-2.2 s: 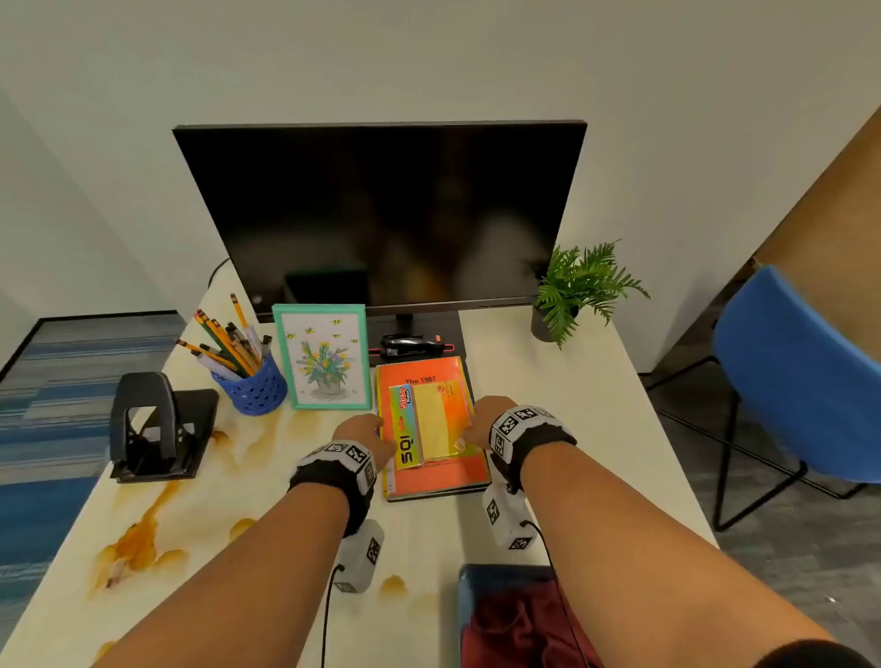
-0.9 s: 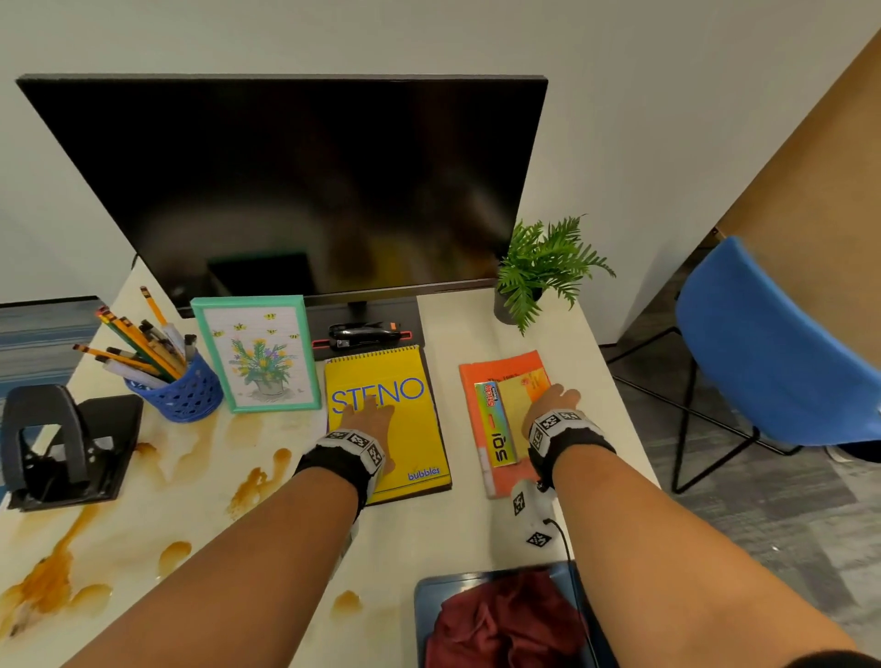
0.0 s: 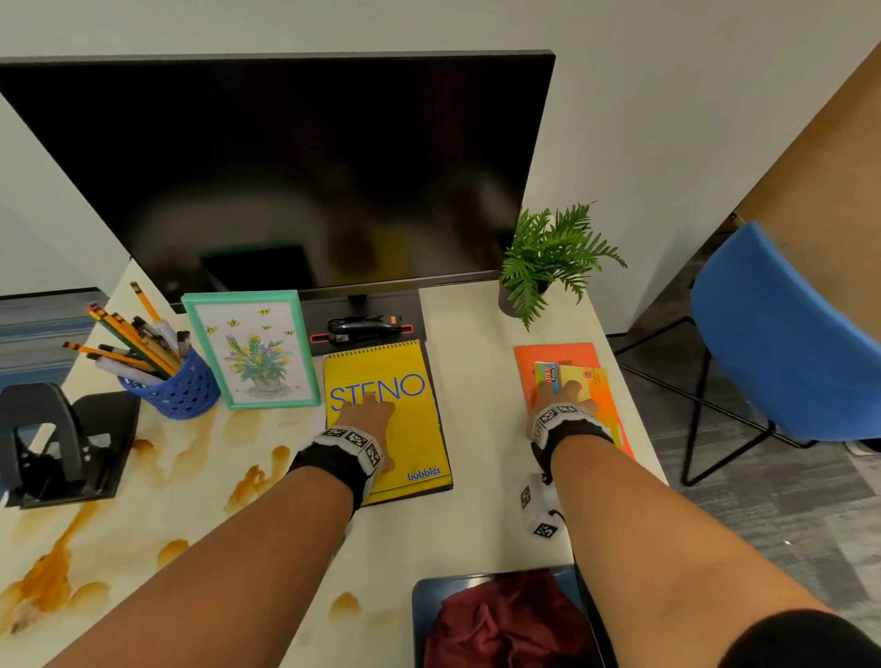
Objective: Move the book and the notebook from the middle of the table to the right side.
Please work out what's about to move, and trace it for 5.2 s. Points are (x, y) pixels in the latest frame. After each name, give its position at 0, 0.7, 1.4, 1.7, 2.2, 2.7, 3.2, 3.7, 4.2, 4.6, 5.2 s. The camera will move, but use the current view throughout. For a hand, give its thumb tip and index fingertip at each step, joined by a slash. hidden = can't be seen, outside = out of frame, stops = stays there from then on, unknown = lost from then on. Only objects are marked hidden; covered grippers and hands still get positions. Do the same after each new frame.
orange book with colorful sticky-note pack: (575, 393) (591, 403) stops
yellow STENO spiral notepad: (387, 419) (384, 421) (397, 368) (381, 324) (414, 364) (482, 406) (479, 414) (484, 392) stops
black spiral notebook: hidden hidden (375, 502) (375, 502) (375, 502) (375, 502) (375, 502) (372, 438) (374, 437) (374, 436) (386, 405)
left hand: (391, 465)/(388, 402) (350, 445)/(337, 392) (369, 388)/(337, 358) (344, 350)/(324, 326) (375, 386)/(359, 375) (377, 472)/(364, 404) (378, 470)/(365, 400) (379, 469)/(353, 399) (357, 442)/(340, 423) (354, 448)/(327, 415) (346, 391)/(341, 389)
right hand: (539, 433)/(549, 386) (436, 414)/(451, 422) (449, 365)/(451, 352) (435, 345)/(425, 305) (465, 369)/(470, 353) (527, 421)/(544, 398) (495, 417)/(491, 383) (448, 424)/(450, 425) (448, 441)/(450, 435) (440, 448)/(440, 445) (431, 427)/(435, 408)

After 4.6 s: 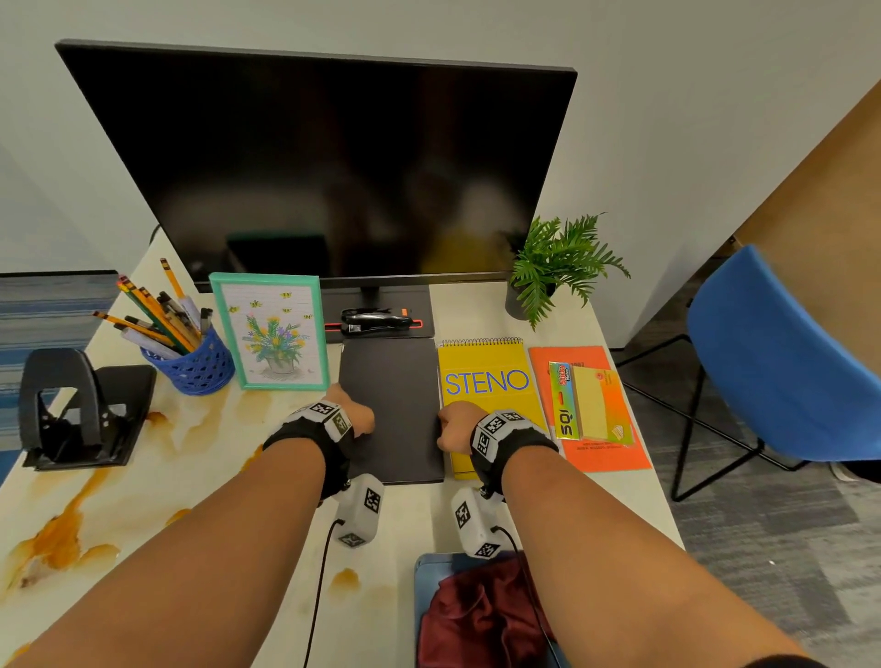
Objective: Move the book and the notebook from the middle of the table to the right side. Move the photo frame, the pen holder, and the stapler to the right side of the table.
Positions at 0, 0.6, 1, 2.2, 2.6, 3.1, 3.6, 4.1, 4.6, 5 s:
black spiral notebook: (392, 409) (403, 384) (467, 392) (497, 401) (496, 396) stops
teal photo frame with flower picture: (271, 332) (271, 332) (271, 332) (271, 332) (271, 332) (271, 332) (271, 332) (271, 336) (290, 317) (314, 331)
left hand: (362, 430)/(336, 399) (358, 375)/(352, 374) (430, 399)/(431, 398) (451, 423)/(434, 388) (409, 426)/(386, 391) (298, 417)/(282, 385) (232, 399)/(223, 368) (236, 396)/(236, 362) (240, 366)/(247, 343) (263, 370)/(268, 350)
right hand: (443, 437)/(443, 435) (436, 416)/(440, 400) (493, 400)/(504, 388) (522, 416)/(525, 388) (481, 410)/(479, 382) (376, 394)/(382, 373) (311, 367)/(332, 348) (307, 352)/(325, 341) (317, 315)/(323, 311) (347, 323)/(356, 318)

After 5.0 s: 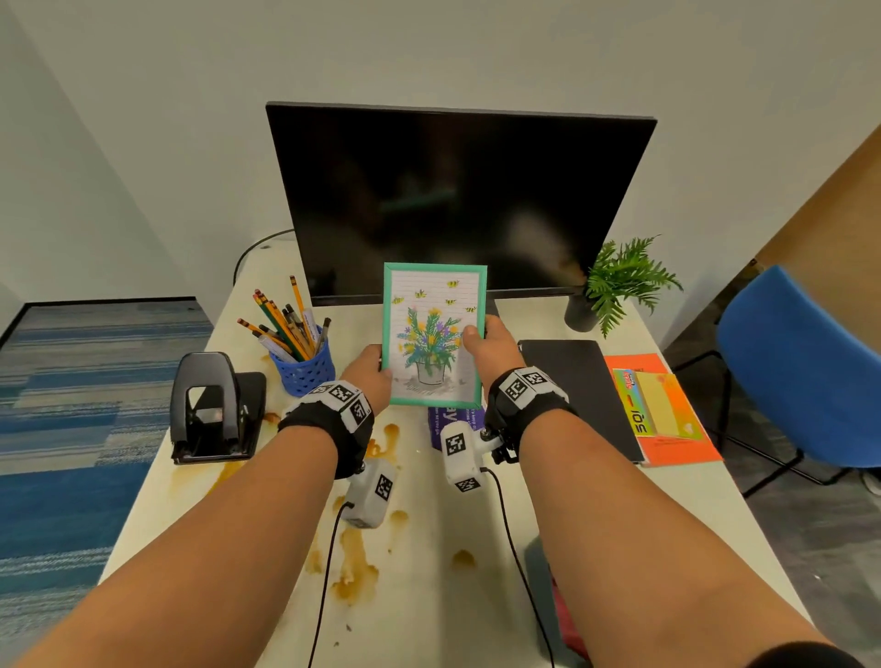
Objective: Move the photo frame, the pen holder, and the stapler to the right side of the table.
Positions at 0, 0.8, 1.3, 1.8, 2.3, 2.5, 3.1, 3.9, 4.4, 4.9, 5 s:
teal photo frame with flower picture: (434, 335) (555, 389) (578, 399) stops
blue pen holder with pencils: (304, 368) (304, 368) (304, 368) (304, 368) (304, 368) (304, 368) (304, 372) (405, 371) (486, 381) stops
left hand: (386, 369)/(384, 354) (531, 425)/(515, 388) (550, 431)/(545, 402) (527, 421)/(513, 390) (402, 412)/(381, 388) (345, 406)/(321, 385) (292, 389)/(268, 353) (385, 383)/(385, 342) (477, 386)/(477, 353) (477, 401)/(480, 358) (473, 403)/(475, 357)
right hand: (467, 326)/(468, 323) (593, 390)/(592, 383) (611, 401)/(604, 399) (580, 390)/(581, 378) (465, 384)/(469, 364) (403, 378)/(408, 359) (319, 366)/(310, 346) (418, 365)/(418, 361) (512, 379)/(509, 369) stops

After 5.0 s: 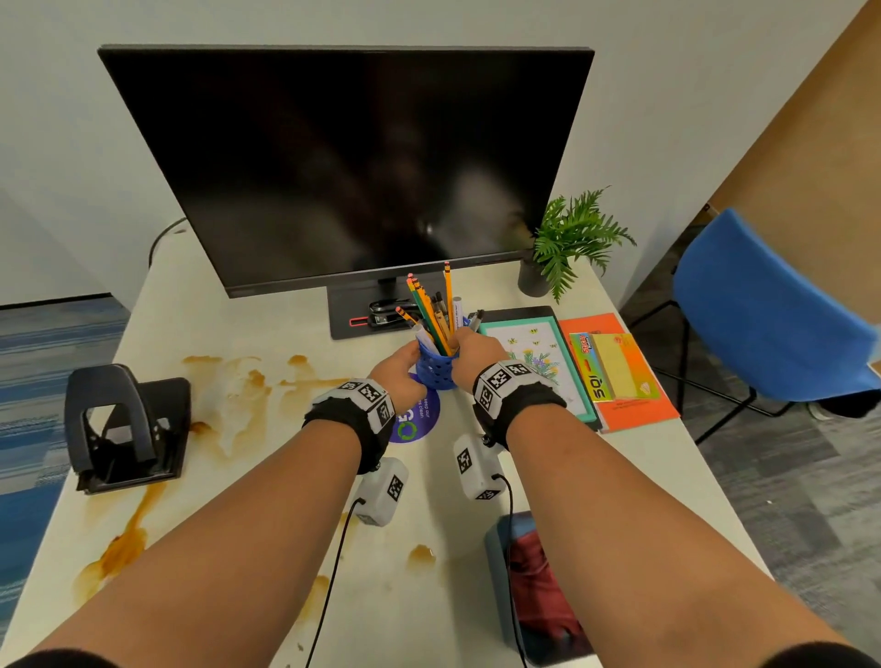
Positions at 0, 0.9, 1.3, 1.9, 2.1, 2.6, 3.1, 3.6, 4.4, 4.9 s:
black hole punch (stapler): (125, 428) (125, 428) (137, 416) (144, 422) (154, 420) (263, 404) (404, 417) (459, 427) (472, 436) (466, 430)
left hand: (420, 389)/(420, 338) (186, 414)/(179, 389) (94, 441)/(89, 422) (94, 448)/(89, 438) (106, 441)/(95, 430) (233, 426)/(221, 404) (398, 438)/(373, 418) (437, 443)/(428, 428) (453, 470)/(435, 424) (492, 539)/(474, 486)
right hand: (460, 366)/(458, 343) (285, 391)/(284, 387) (180, 414)/(189, 411) (144, 426)/(163, 412) (150, 424)/(166, 409) (277, 398)/(293, 390) (436, 408)/(441, 400) (486, 418)/(489, 408) (501, 435)/(503, 427) (524, 478)/(525, 477)

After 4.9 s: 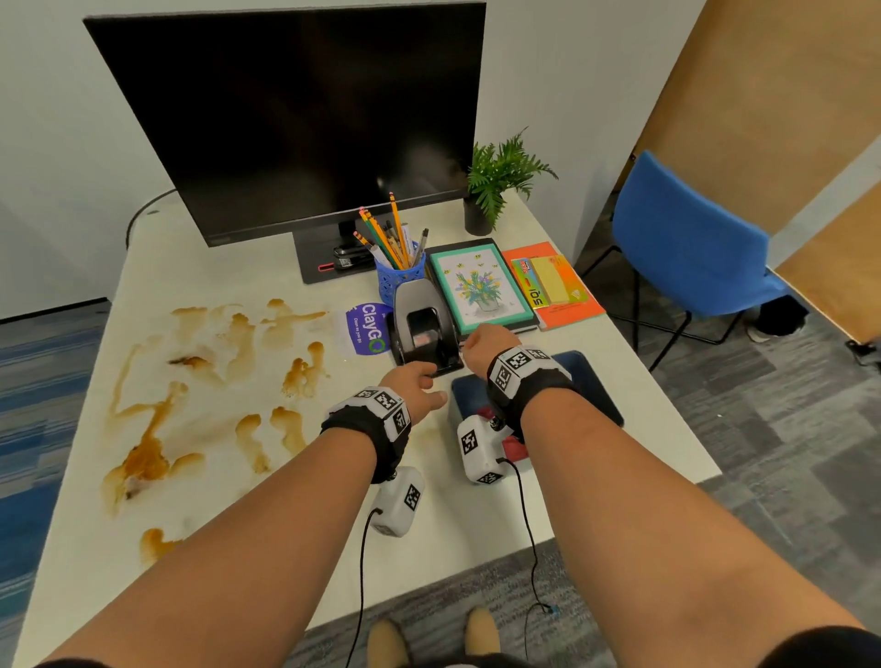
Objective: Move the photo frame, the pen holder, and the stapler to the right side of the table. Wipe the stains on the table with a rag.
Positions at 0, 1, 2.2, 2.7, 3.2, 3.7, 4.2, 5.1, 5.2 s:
red rag: (509, 441) (495, 436) (385, 406) (279, 402) (199, 410) (141, 429) (118, 423) (105, 319) (110, 317)
left hand: (447, 397)/(432, 367) (469, 412)/(447, 382) (349, 400)/(333, 382) (258, 381)/(259, 381) (168, 329)/(175, 329) (98, 320)/(112, 316) outside/(6, 331) outside (1, 276)/(10, 277)
right hand: (470, 351)/(472, 355) (495, 430)/(499, 408) (375, 394)/(372, 369) (297, 380)/(303, 363) (230, 378)/(264, 367) (205, 357)/(214, 348) (244, 350)/(245, 348) (167, 223)/(171, 232) (159, 233)/(169, 244)

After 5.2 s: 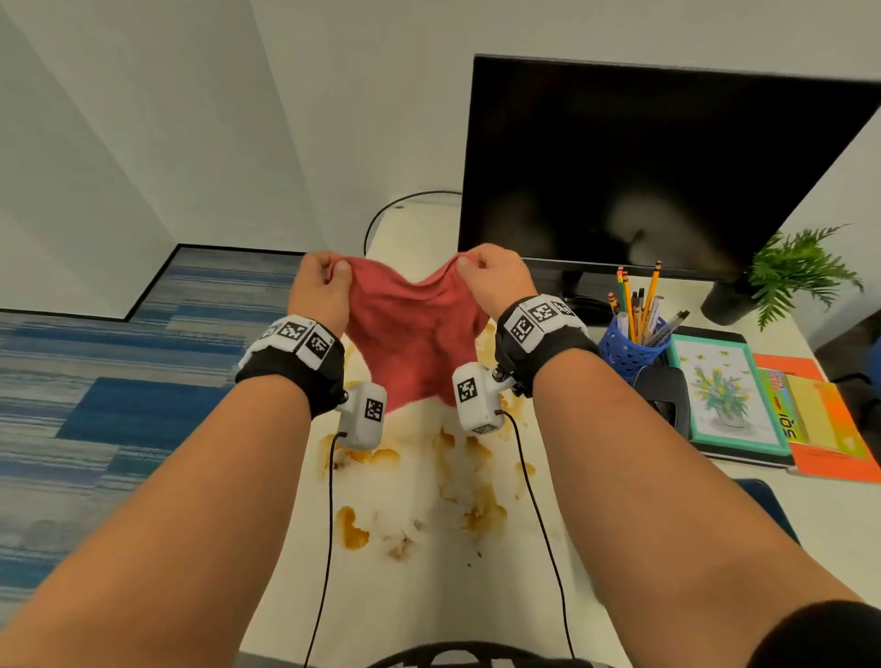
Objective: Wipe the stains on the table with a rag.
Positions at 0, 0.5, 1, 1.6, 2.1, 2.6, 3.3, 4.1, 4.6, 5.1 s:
red rag: (413, 328) (405, 381) (403, 383) (465, 328) (369, 330) (419, 330) (402, 350) (448, 343) (416, 342) (394, 344)
left hand: (340, 261)/(338, 260) (359, 347)/(356, 331) (320, 375)/(323, 369) (325, 368)/(332, 353) (327, 373)/(333, 354) (323, 381)/(317, 384) (319, 391)/(313, 388) stops
right hand: (463, 257)/(459, 265) (442, 346)/(443, 356) (406, 384)/(421, 361) (455, 342)/(489, 332) (372, 351)/(364, 320) (437, 334)/(439, 334) (395, 361)/(406, 336) (426, 365)/(454, 337) (409, 375)/(419, 344) (390, 377)/(397, 344)

